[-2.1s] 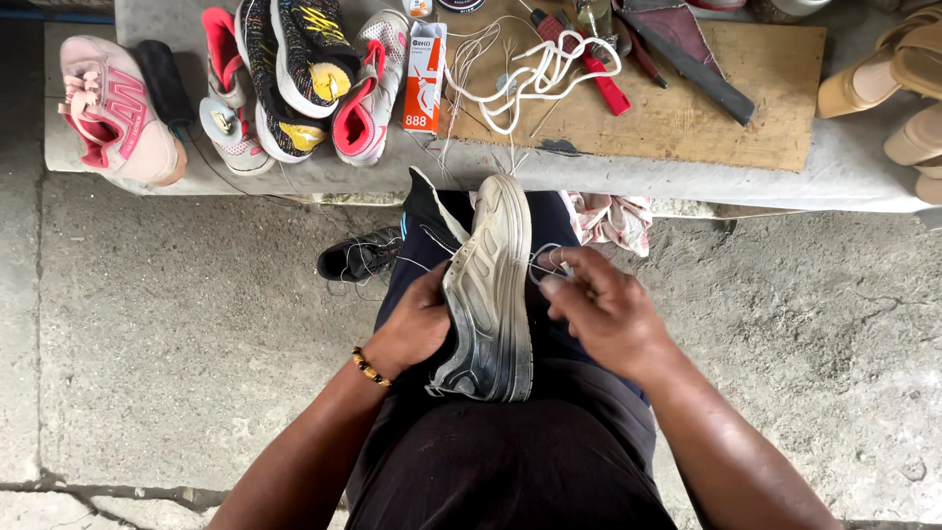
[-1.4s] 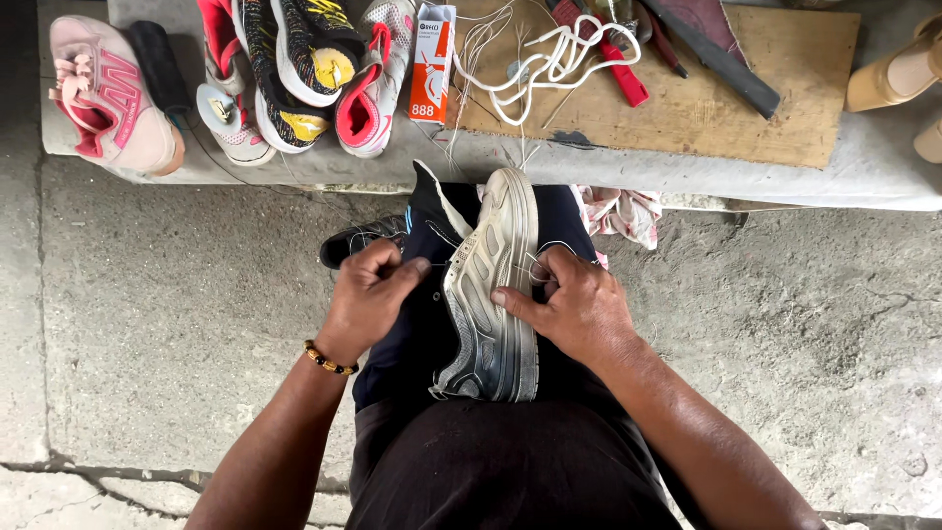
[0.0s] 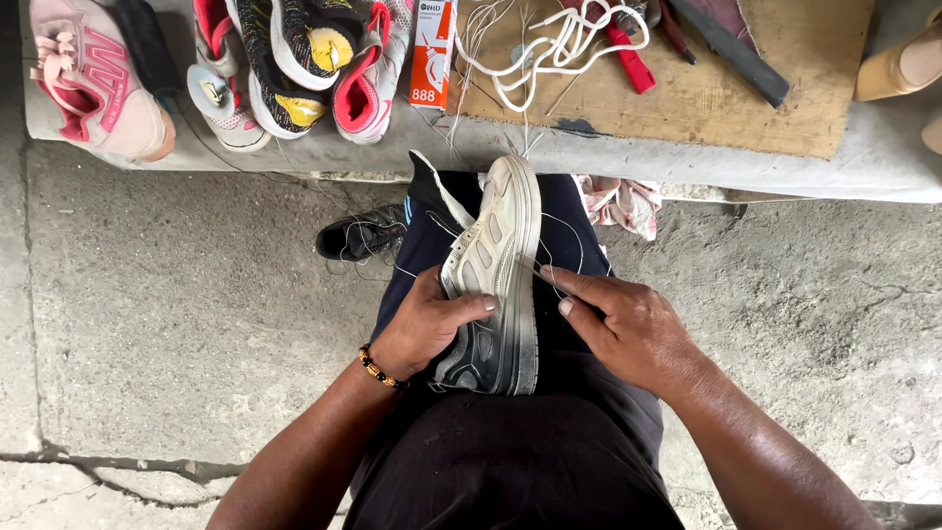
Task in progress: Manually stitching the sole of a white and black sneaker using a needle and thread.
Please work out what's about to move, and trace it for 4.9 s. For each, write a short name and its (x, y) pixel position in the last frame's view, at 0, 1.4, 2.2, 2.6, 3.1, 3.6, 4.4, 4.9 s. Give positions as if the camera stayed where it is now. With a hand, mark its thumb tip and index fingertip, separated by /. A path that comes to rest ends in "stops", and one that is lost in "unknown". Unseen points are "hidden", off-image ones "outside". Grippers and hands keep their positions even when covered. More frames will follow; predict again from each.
stitching awl with dark handle: (553, 284) (515, 263) (545, 268) hidden hidden hidden (541, 268) (555, 305)
thin white stitching thread: (568, 233) (568, 233) (414, 277) (554, 227) (555, 244) (558, 260) (558, 234) (559, 236)
left hand: (506, 305)/(505, 287) (488, 307)/(487, 302) (373, 288)/(385, 285) (479, 274)/(489, 274) (499, 278)/(495, 272) (469, 276)/(480, 252) (419, 258)/(422, 231) (438, 252)/(449, 230)
right hand: (561, 301)/(545, 267) (549, 283)/(518, 261) (553, 281)/(549, 262) (527, 272)/(540, 273) (523, 267)/(586, 274) (610, 257)/(590, 294) (553, 273)/(538, 259) (562, 307)/(542, 292)

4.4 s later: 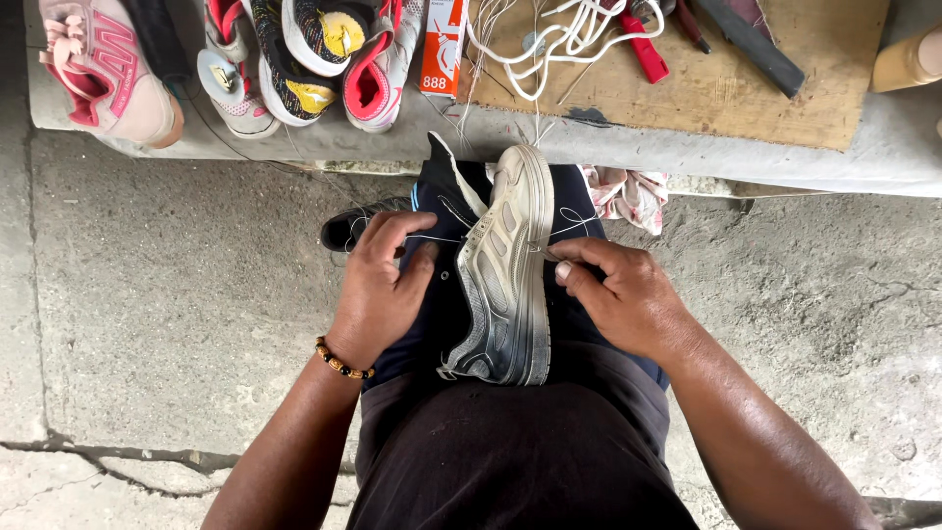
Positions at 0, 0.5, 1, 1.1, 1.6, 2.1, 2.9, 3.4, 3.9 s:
white and black sneaker: (506, 269) (506, 269) (509, 269) (509, 269) (510, 270) (509, 269) (509, 272) (517, 340) (517, 340)
stitching awl with dark handle: (553, 258) (568, 294) (583, 279) (583, 274) (567, 268) (563, 271) (570, 268) (686, 302) (597, 234)
thin white stitching thread: (571, 224) (573, 225) (572, 224) (570, 225) (573, 226) (573, 224) (566, 234) (665, 274) (578, 182)
left hand: (431, 247)/(434, 219) (452, 240)/(462, 218) (461, 242)/(473, 220) (468, 241)/(478, 216) (476, 250)/(482, 215) (471, 254)/(477, 224) (473, 255)/(468, 218) (589, 238)/(585, 237) (595, 188)/(606, 160)
right hand: (565, 263)/(550, 249) (575, 297)/(555, 281) (574, 285)/(574, 284) (570, 289)/(574, 280) (584, 277)/(565, 258) (579, 277)/(567, 264) (586, 277)/(567, 271) (682, 325)/(650, 280) (564, 236)/(584, 252)

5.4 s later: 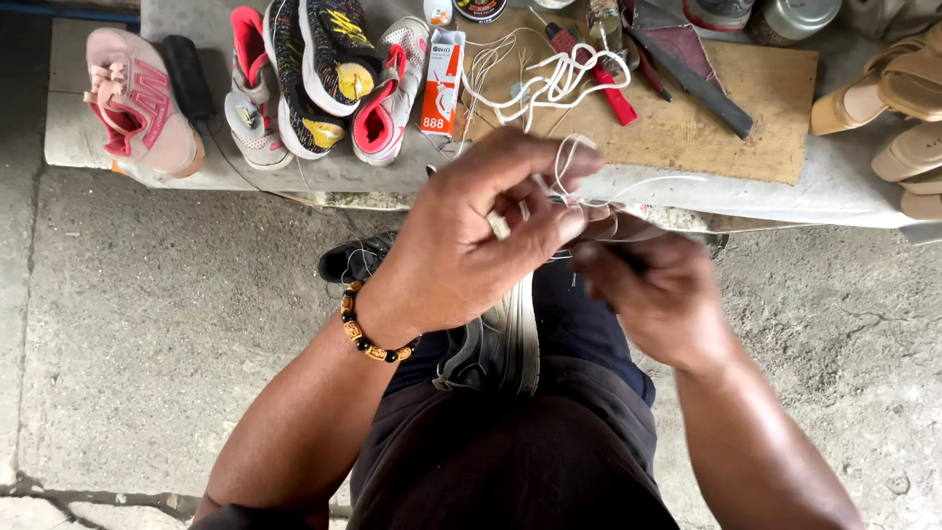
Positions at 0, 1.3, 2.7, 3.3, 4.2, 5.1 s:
white and black sneaker: (506, 317) (495, 292) (494, 287) (493, 287) (503, 302) (527, 287)
stitching awl with dark handle: (621, 256) hidden hidden hidden (599, 328) (640, 325)
thin white stitching thread: (571, 191) (563, 250) (544, 276) (559, 270) (569, 309) (599, 288)
left hand: (581, 225)/(595, 179) (451, 259)/(475, 244) (423, 249)/(390, 260) (396, 232)/(377, 225) (468, 305)/(444, 275) (502, 246)/(509, 251)
right hand: (581, 252)/(578, 262) (561, 267)/(566, 218) (496, 298)/(543, 296) (558, 260)/(561, 261) (585, 339)/(576, 302) (630, 347)/(628, 271)

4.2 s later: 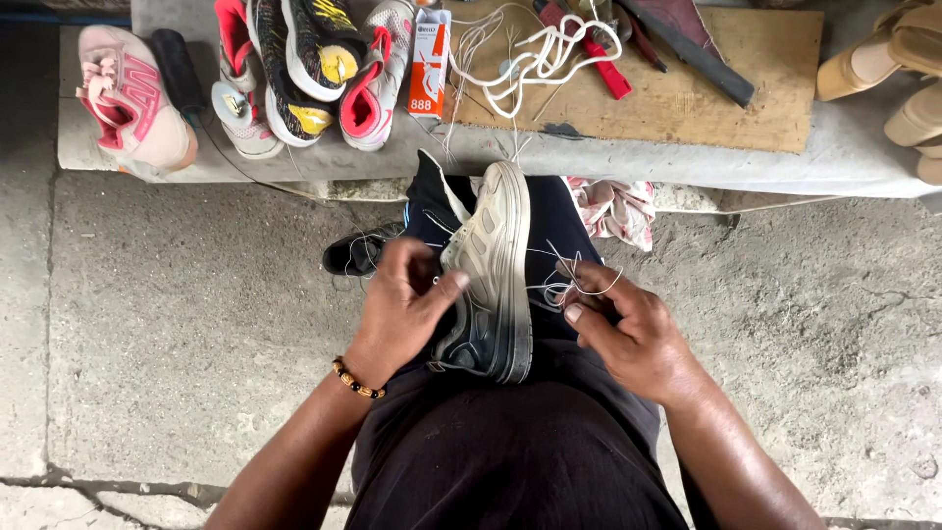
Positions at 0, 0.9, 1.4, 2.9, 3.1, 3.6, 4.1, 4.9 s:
white and black sneaker: (490, 275) (486, 235) (486, 235) (486, 235) (486, 235) (485, 258) (486, 261) (494, 217)
stitching awl with dark handle: (592, 300) (628, 291) (633, 293) (593, 305) (588, 308) (600, 316) (612, 288) (623, 316)
thin white stitching thread: (561, 283) (586, 256) (593, 253) (559, 271) (563, 271) (566, 260) (567, 258) (579, 295)
left hand: (457, 280)/(434, 252) (488, 218)/(496, 223) (539, 284)/(547, 276) (447, 253)/(436, 249) (446, 253)/(430, 259) (477, 289)/(478, 280) (489, 281)/(489, 267) (572, 273)/(586, 269)
right hand: (577, 312)/(567, 274) (618, 314)/(615, 237) (628, 321)/(636, 235) (587, 315)/(580, 258) (578, 321)/(573, 276) (567, 333)/(567, 280) (588, 303)/(576, 274) (601, 346)/(572, 320)

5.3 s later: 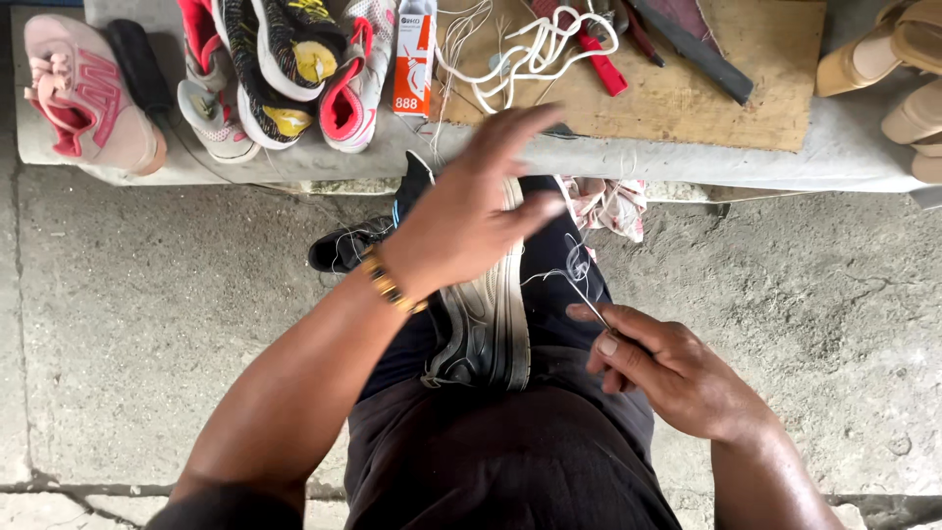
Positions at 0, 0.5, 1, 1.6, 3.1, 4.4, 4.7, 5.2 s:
white and black sneaker: (489, 302) (481, 277) (480, 275) (482, 278) (482, 276) (485, 286) stops
stitching awl with dark handle: (606, 325) (537, 294) (558, 270) (554, 258) (506, 266) (544, 271) (525, 269) (533, 267)
thin white stitching thread: (575, 265) (539, 248) (539, 248) (539, 248) (539, 248) (422, 287) (419, 312) (382, 294)
left hand: (558, 207)/(560, 118) (458, 286)/(464, 276) (492, 304)/(488, 290) (491, 304)/(486, 292) (484, 303)/(480, 304) (422, 295)/(422, 286) (399, 318)/(416, 318) (490, 279)/(493, 273)
right hand: (604, 343)/(572, 314) (535, 305)/(513, 268) (542, 289)/(536, 262) (574, 295)/(557, 260) (543, 282)/(511, 267) (550, 278)/(533, 263) (532, 279)/(522, 270) (516, 265)/(530, 270)

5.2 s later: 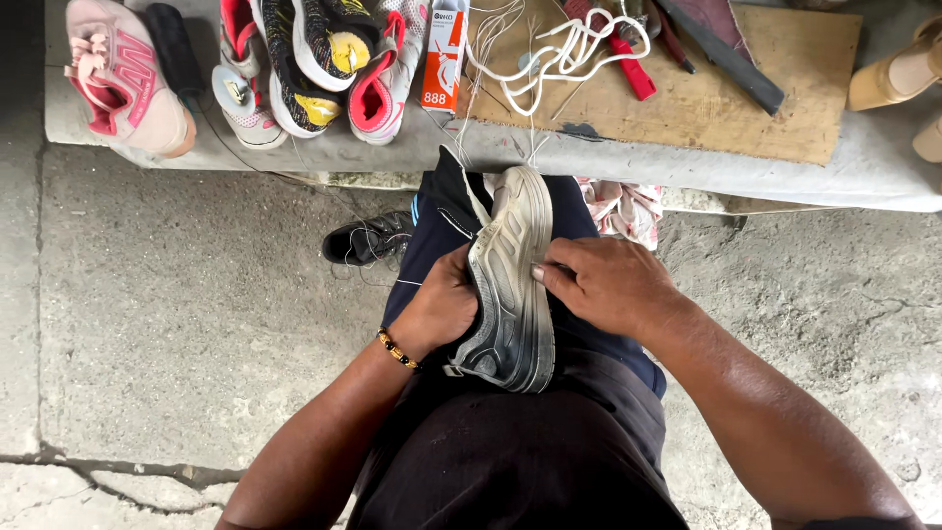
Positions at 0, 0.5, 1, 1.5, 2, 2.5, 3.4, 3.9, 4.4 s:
stitching awl with dark handle: (556, 266) (565, 264) (574, 262) (562, 263) (559, 254) (557, 265) (710, 286) (805, 296) (612, 265)
thin white stitching thread: (411, 283) (559, 245) (548, 262) (549, 257) (554, 252) (557, 252) (601, 236) (631, 234) (571, 256)
left hand: (514, 275)/(518, 269) (481, 275)/(481, 279) (437, 271)/(429, 283) (459, 278)/(460, 259) (496, 267)/(494, 270) (488, 273)/(492, 274) (497, 283)/(512, 253) (488, 285)/(504, 269) (491, 274)/(497, 266)
right hand: (541, 263)/(553, 269) (537, 277)/(571, 282) (582, 267)/(572, 299) (573, 278)/(559, 266) (578, 262)/(564, 252) (571, 265)/(552, 253) (728, 241)/(691, 233) (885, 256)/(838, 229) (600, 282)/(593, 263)

